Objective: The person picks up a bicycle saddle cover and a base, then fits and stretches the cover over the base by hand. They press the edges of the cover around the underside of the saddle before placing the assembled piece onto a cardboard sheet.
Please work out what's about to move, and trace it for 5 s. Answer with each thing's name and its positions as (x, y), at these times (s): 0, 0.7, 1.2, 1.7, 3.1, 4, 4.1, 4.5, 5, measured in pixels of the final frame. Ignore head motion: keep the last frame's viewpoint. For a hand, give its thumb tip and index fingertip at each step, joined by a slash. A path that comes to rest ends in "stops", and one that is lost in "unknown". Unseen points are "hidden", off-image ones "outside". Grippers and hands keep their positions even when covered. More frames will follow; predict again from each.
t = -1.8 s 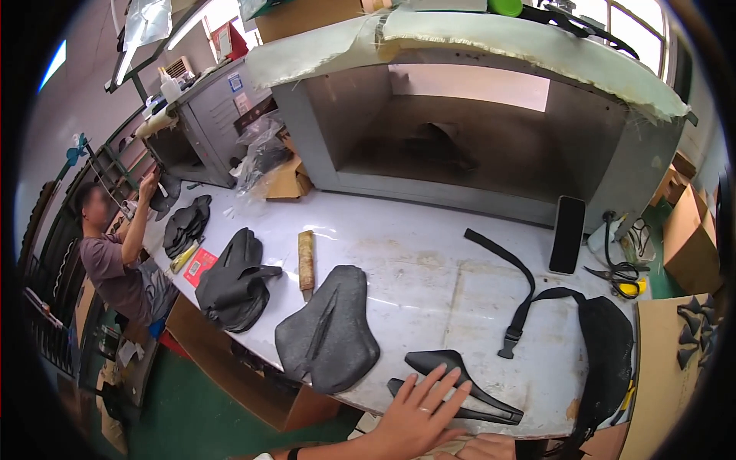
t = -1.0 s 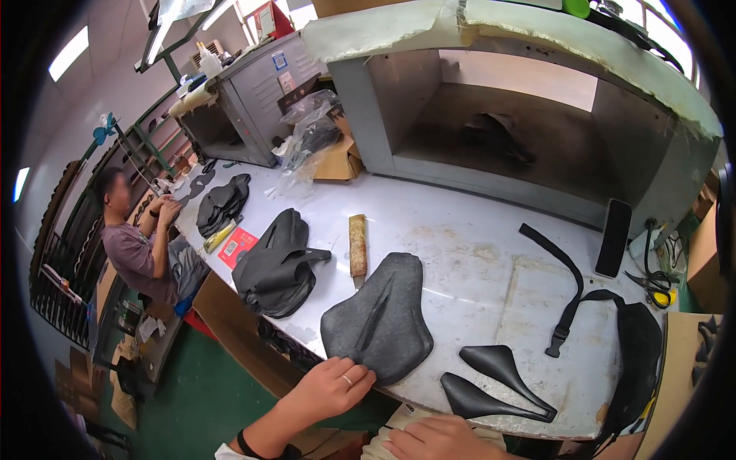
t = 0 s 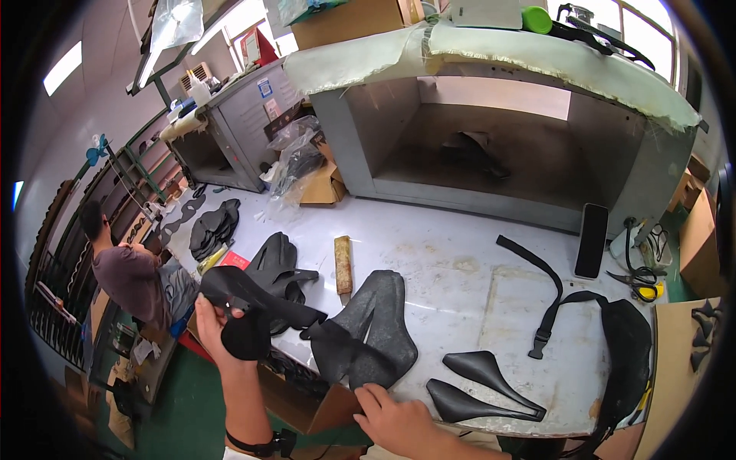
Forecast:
black fabric saddle cover: (251, 305) (282, 356) (450, 435) (474, 421) (474, 405) (431, 451) (442, 453) (469, 400) (482, 444)
glossy black split saddle base: (478, 388) (478, 388) (478, 388) (478, 388) hidden (527, 413) (522, 412) (517, 396) (544, 419)
left hand: (207, 296)/(217, 289) (265, 373)/(260, 324) (421, 432)/(410, 376) (454, 423)/(461, 386) (451, 394)/(452, 348) (455, 436)/(466, 421) (448, 451)/(465, 433) (451, 417)/(461, 407) (440, 405)/(448, 401)
right hand: (362, 420)/(363, 394) (390, 392)/(382, 367) outside (541, 433)/(545, 431) (535, 416)/(545, 412) (572, 400)/(533, 383) (561, 404)/(532, 384) (546, 422)/(569, 387) (556, 401)/(563, 366)

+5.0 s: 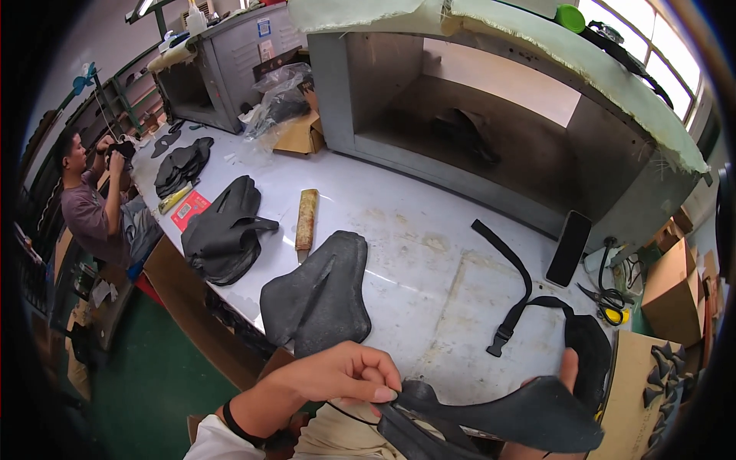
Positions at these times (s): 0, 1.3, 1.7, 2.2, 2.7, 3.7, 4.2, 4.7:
black fabric saddle cover: (425, 437) (491, 454) (507, 456) (517, 450) (524, 426) (522, 435) (490, 418) (496, 417)
glossy black split saddle base: (495, 423) (526, 434) (522, 439) (517, 442) (515, 425) (524, 427) (482, 413) (486, 417)
left hand: (386, 391)/(395, 388) (434, 432)/(442, 429) (436, 440)/(443, 439) (435, 437)/(448, 428) (428, 434)/(451, 424) (431, 451)/(459, 432) (450, 409)/(453, 360) (457, 409)/(457, 366)
right hand: (511, 406)/(521, 370) (440, 441)/(461, 424) (437, 456)/(458, 448) outside/(447, 458) (462, 443)/(449, 438) (456, 446)/(455, 429) (484, 430)/(465, 421) (492, 416)/(471, 413)

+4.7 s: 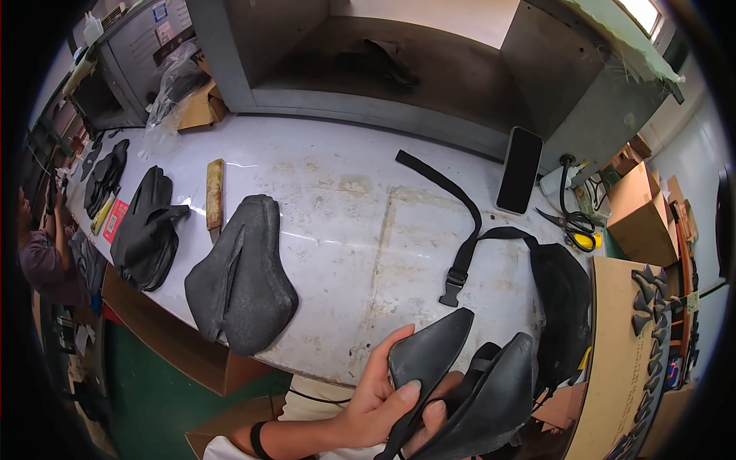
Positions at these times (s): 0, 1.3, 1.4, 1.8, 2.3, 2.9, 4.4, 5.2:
black fabric saddle cover: (469, 385) (428, 428) (427, 436) (430, 442) hidden hidden (417, 404) (415, 427)
glossy black split saddle base: (458, 385) (423, 410) (426, 414) (426, 417) (411, 420) (408, 445) (424, 393) (420, 415)
left hand: (417, 386)/(409, 331) (399, 417)/(420, 362) (398, 417)/(421, 364) (397, 420)/(422, 369) (398, 432)/(431, 357) (394, 446)/(428, 414) (379, 407)/(387, 387) (361, 415)/(382, 377)
right hand: (465, 383)/(440, 380) (427, 418)/(445, 409) (434, 417)/(453, 410) (435, 426)/(452, 422) (434, 440)/(444, 431) (426, 456)/(438, 442) (451, 414)/(436, 416) (429, 409)/(426, 395)

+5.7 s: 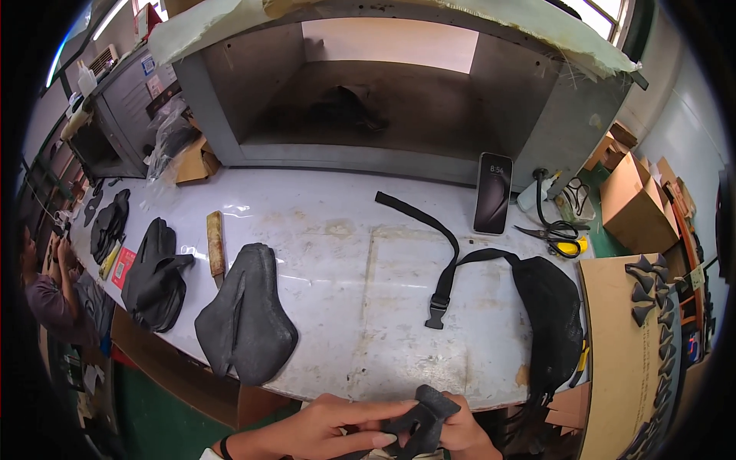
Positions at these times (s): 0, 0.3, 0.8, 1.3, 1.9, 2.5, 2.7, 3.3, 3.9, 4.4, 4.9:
black fabric saddle cover: (412, 437) (414, 437) (422, 436) (414, 428) (418, 433) (425, 426) (409, 430) (411, 434) (419, 406) (413, 399) (404, 355)
glossy black split saddle base: (420, 428) (421, 427) (429, 426) (421, 420) (423, 424) (434, 413) (426, 416) (425, 419) (419, 401) (411, 396) (395, 368)
left hand: (394, 441)/(415, 399) (395, 433)/(417, 399) (397, 437)/(420, 412) (386, 432)/(410, 392) (392, 438)/(416, 407) (385, 434)/(405, 397) (384, 427)/(397, 395) (383, 440)/(405, 409) (385, 424)/(390, 378) (385, 413)/(384, 371) (376, 398)/(359, 355)
right hand: (420, 424)/(409, 414) (414, 415)/(425, 409) (418, 408)/(416, 405) (400, 429)/(413, 408) (445, 395)/(419, 408) (401, 437)/(399, 412) (408, 440)/(388, 426) (434, 417)/(386, 432) (394, 437)/(376, 389) (377, 438)/(374, 379) (379, 426)/(374, 420)

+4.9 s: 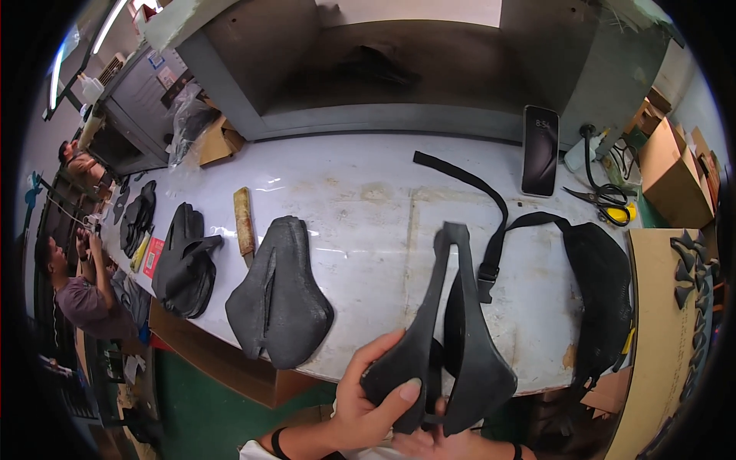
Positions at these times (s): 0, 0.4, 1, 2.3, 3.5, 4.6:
black fabric saddle cover: (452, 336) (424, 320) (405, 315) hidden (389, 380) (402, 370)
glossy black split saddle base: (442, 351) (421, 332) (401, 329) (459, 289) hidden hidden
left hand: (418, 387)/(402, 337) (401, 378)/(368, 330) (394, 370)/(357, 325) (398, 398)/(379, 335) (445, 412)/(453, 359) (388, 399)/(396, 372)
right hand: (419, 415)/(415, 407) (433, 403)/(421, 438) (440, 411)/(416, 438) (484, 388)/(499, 388) (451, 378)/(450, 388) (440, 410)/(421, 421)

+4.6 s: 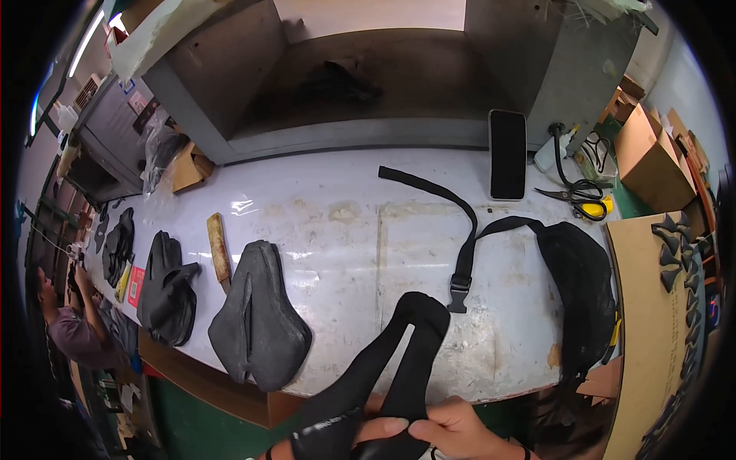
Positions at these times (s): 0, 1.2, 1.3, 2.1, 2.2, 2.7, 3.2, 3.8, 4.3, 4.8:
black fabric saddle cover: (379, 385) (337, 399) (332, 403) (345, 437) (346, 436) (338, 439) (330, 437) (329, 451) (335, 432) (330, 444)
left hand: (369, 414)/(375, 387) (352, 376)/(365, 349) (351, 377)/(388, 361) (286, 439)/(360, 376) (286, 436)/(365, 375) (285, 425)/(385, 382) (276, 404)/(390, 388) (292, 442)/(390, 392) (299, 392)/(388, 383) (301, 414)/(390, 375)
right hand: (419, 421)/(405, 432) (414, 426)/(409, 427) (403, 413)/(417, 421) (406, 396)/(400, 412) (404, 405)/(401, 418) (394, 418)/(400, 424) (410, 436)/(412, 438) (390, 435)/(408, 450) (416, 436)/(418, 444) (396, 421)/(396, 432)

